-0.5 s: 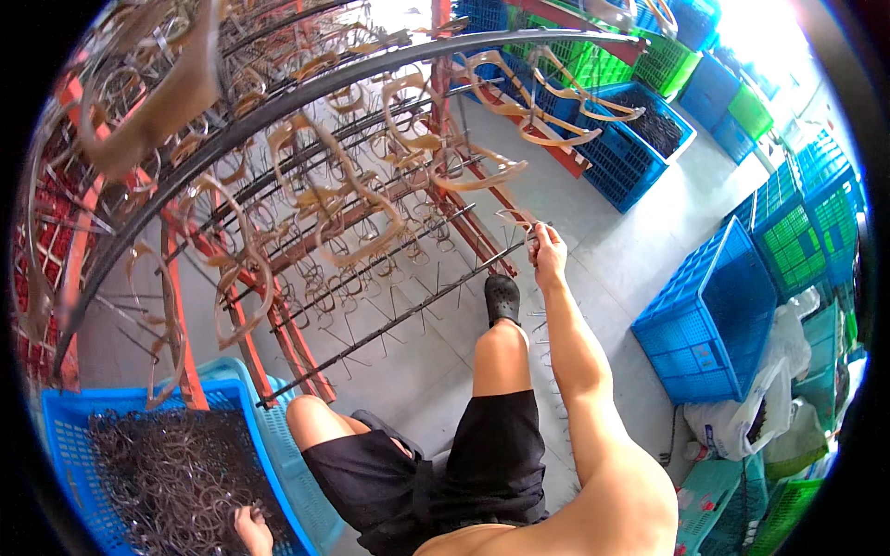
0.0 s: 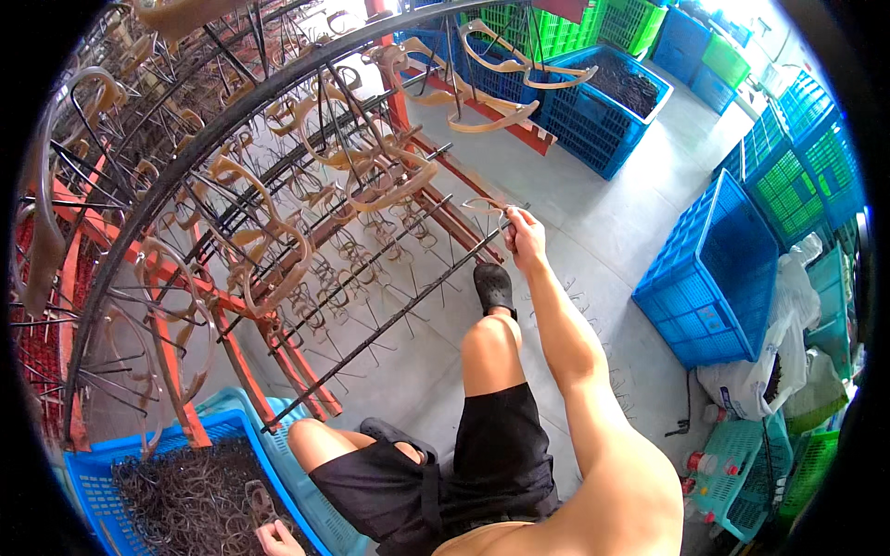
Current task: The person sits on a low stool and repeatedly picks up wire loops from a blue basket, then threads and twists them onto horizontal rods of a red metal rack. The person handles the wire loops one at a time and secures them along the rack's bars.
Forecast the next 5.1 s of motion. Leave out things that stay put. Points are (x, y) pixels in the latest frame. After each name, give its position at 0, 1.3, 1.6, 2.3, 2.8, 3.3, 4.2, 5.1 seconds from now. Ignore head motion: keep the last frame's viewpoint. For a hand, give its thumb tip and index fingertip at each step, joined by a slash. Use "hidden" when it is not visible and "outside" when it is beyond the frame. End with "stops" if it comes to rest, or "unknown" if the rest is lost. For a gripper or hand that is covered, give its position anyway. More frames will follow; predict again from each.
translucent brown eyeglass frame loop: (489, 213) (471, 220) (478, 215) (482, 222) stops
translucent brown eyeglass frame loop: (260, 505) (259, 491) (258, 497) (261, 508) (258, 519) (342, 373) (443, 247) (432, 251)
translucent brown eyeglass frame loop: hidden hidden hidden (251, 508) (248, 521) (256, 500) (246, 498) (234, 488)
left hand: (275, 524)/(266, 523) (241, 509)/(242, 504) (236, 511)/(236, 501) (241, 521)/(241, 512) (238, 520)/(242, 514) (229, 512)/(234, 505) (249, 514)/(234, 504) (236, 520)/(234, 511)
right hand: (511, 209)/(505, 211) (494, 214)/(489, 214) (499, 207)/(494, 211) (254, 461)/(263, 483) (272, 505)/(249, 504) (350, 371)/(345, 356) (456, 238)/(447, 239) (448, 246)/(447, 240)

